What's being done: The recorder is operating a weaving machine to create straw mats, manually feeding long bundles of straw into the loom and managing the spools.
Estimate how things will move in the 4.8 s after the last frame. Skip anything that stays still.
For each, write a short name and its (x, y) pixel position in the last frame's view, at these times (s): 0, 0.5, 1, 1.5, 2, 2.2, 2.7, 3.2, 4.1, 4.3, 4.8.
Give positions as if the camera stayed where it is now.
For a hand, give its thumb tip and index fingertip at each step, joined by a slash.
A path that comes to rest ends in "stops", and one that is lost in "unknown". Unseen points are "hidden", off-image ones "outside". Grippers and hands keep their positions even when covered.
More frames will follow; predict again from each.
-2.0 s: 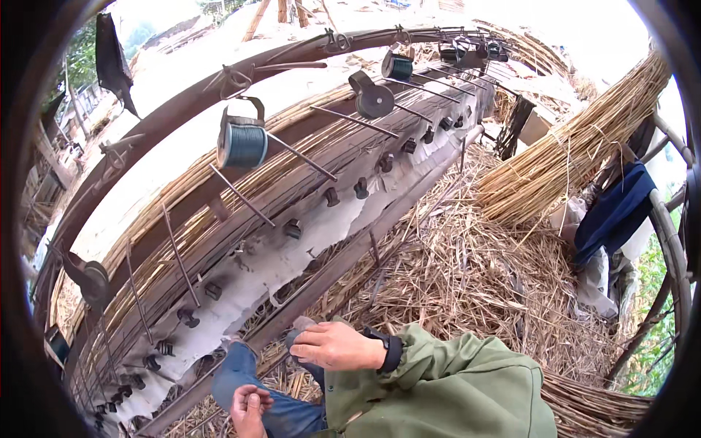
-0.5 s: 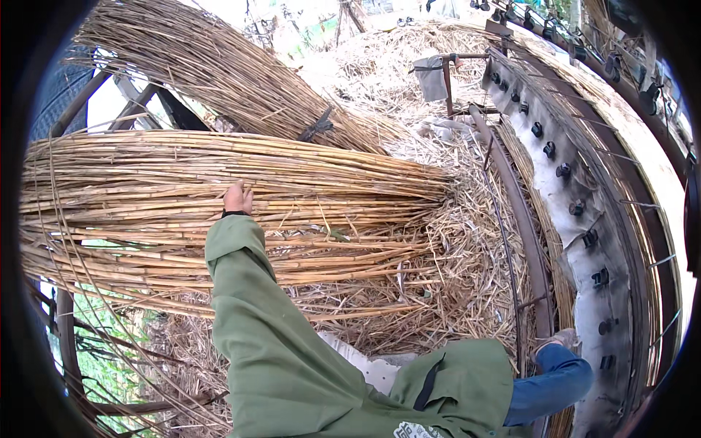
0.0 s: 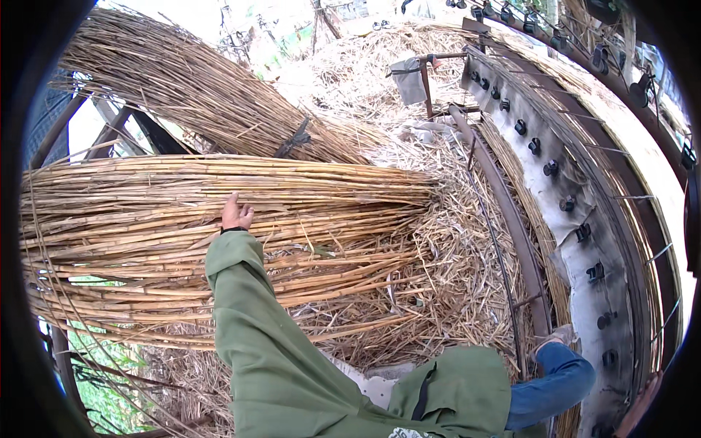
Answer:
small bunch of long reeds: hidden hidden (636, 251) hidden hidden hidden (582, 413) (651, 284) (650, 302) (657, 307) hidden
left hand: (233, 193)/(234, 196) (246, 162)/(252, 161) (561, 246)/(559, 240) (546, 387)/(547, 378) outside/(582, 431) outside (576, 370)/(579, 367) (608, 169)/(610, 163) (641, 291)/(644, 291) (646, 311)/(651, 311) (659, 281)/(670, 281)

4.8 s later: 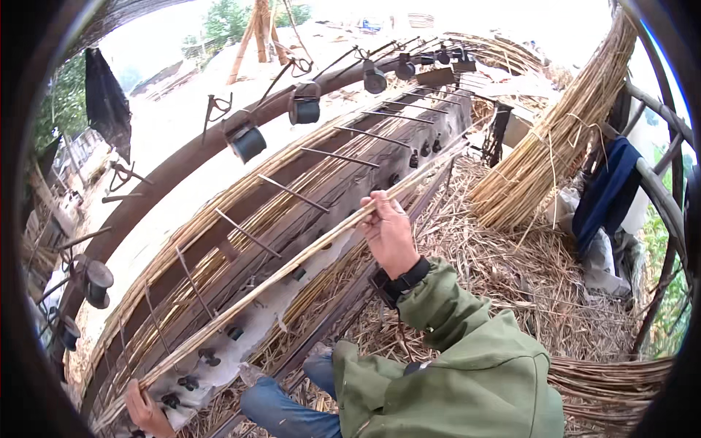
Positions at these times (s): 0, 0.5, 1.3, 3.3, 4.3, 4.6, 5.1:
small bunch of long reeds: (296, 263) (244, 219) hidden hidden hidden hidden hidden
left hand: (138, 390)/(129, 378) (129, 345)/(120, 332) (164, 352)/(155, 348) (183, 349)/(160, 351) (186, 349)/(163, 337) (179, 343)/(157, 337) (165, 344)/(165, 336)
right hand: (382, 194)/(374, 195) (311, 164)/(306, 168) (382, 279)/(378, 284) (268, 158)/(266, 155) (282, 154)/(284, 150) (317, 168)/(315, 162) (382, 169)/(382, 156)

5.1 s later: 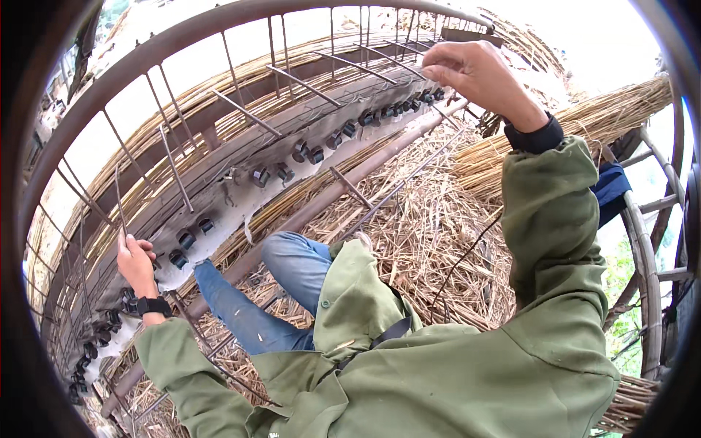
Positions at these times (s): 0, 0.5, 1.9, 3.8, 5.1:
left hand: (129, 235)/(129, 227) (130, 248)/(122, 239) (235, 88)/(224, 77) (125, 228)/(125, 229) (117, 233)/(121, 229)
right hand: (428, 72)/(429, 63) (368, 5)/(371, 2) (304, 53)/(304, 51) (451, 286)/(447, 282) (475, 346)/(482, 343)

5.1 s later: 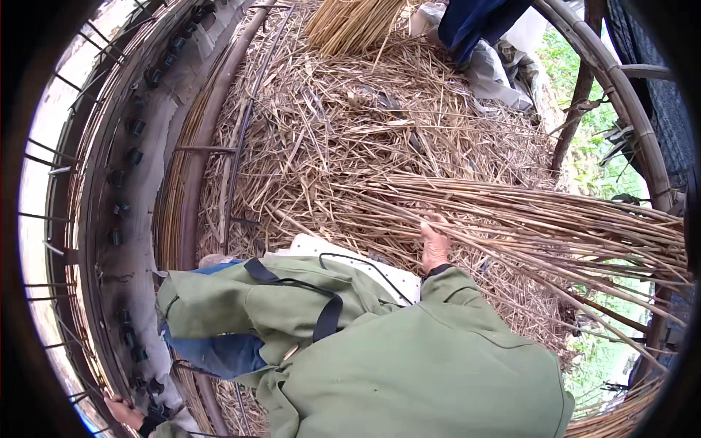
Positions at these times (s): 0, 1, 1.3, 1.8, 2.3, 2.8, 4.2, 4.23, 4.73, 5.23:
small bunch of long reeds: (493, 252) outside outside outside outside outside (138, 332) (136, 334) (186, 414) (206, 421)
single long reed: hidden hidden hidden hidden hidden hidden (66, 236) (67, 248) (80, 317) hidden
left hand: (104, 395)/(104, 387) outside/(122, 429) outside outside outside (213, 430)/(206, 421) outside outside/(137, 431) outside outside
right hand: (425, 226)/(432, 216) (191, 351)/(195, 336) (209, 345)/(210, 329) (226, 347)/(224, 330) (225, 365)/(215, 363) (207, 370)/(200, 364) (80, 255)/(71, 253) (82, 270)/(72, 269) (64, 269)/(54, 266) unknown

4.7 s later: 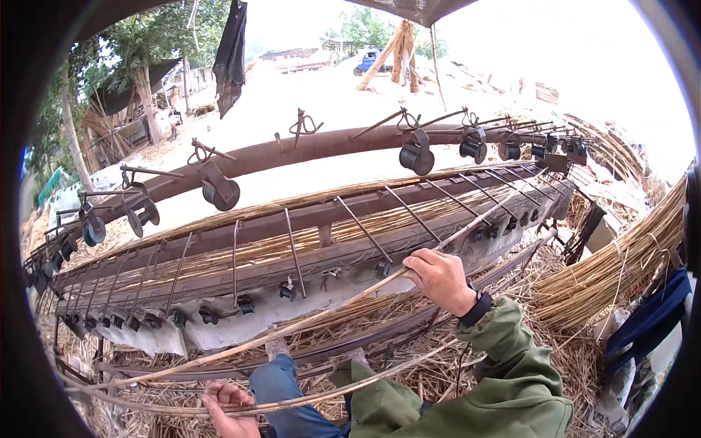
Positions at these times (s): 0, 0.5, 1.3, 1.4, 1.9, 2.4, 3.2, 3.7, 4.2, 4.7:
small bunch of long reeds: (307, 401) (303, 417) (376, 216) (537, 201) (432, 301) (452, 312) (231, 357) (187, 333) (180, 340) (275, 352)
single long reed: (367, 292) (292, 226) hidden hidden hidden hidden hidden hidden hidden hidden
left hand: (202, 396)/(220, 387) (199, 429)/(217, 424) (238, 410)/(258, 393) (264, 397)/(285, 390) (325, 367)/(338, 359) (211, 372)/(208, 364) (144, 352)/(150, 351) (174, 317)/(184, 319) (126, 318)/(134, 320) (137, 317)/(143, 320)
right hand: (405, 274)/(408, 264) (331, 248)/(329, 227) (395, 316)/(392, 298) (490, 262)/(469, 260) (503, 263)/(492, 267) (465, 301)/(454, 300) (489, 273)/(479, 272) (319, 326)/(296, 314) (314, 348)/(288, 343) (393, 313)/(385, 310)

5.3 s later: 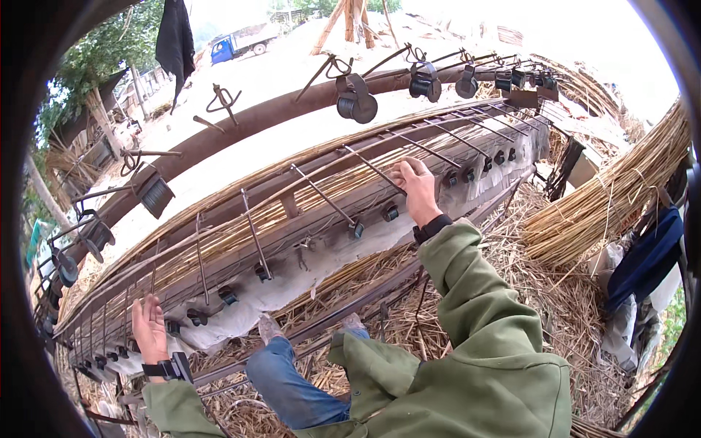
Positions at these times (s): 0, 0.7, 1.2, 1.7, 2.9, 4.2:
left hand: (135, 301)/(140, 296) (269, 358)/(265, 353) (287, 350)/(284, 347) (278, 350)/(274, 348) (261, 338)/(266, 343) (244, 334)/(246, 339)
right hand: (404, 162)/(402, 160) (370, 358)/(370, 354) (370, 365)/(372, 364) (362, 355)/(363, 356) (468, 356)/(465, 357) (550, 415)/(534, 424)

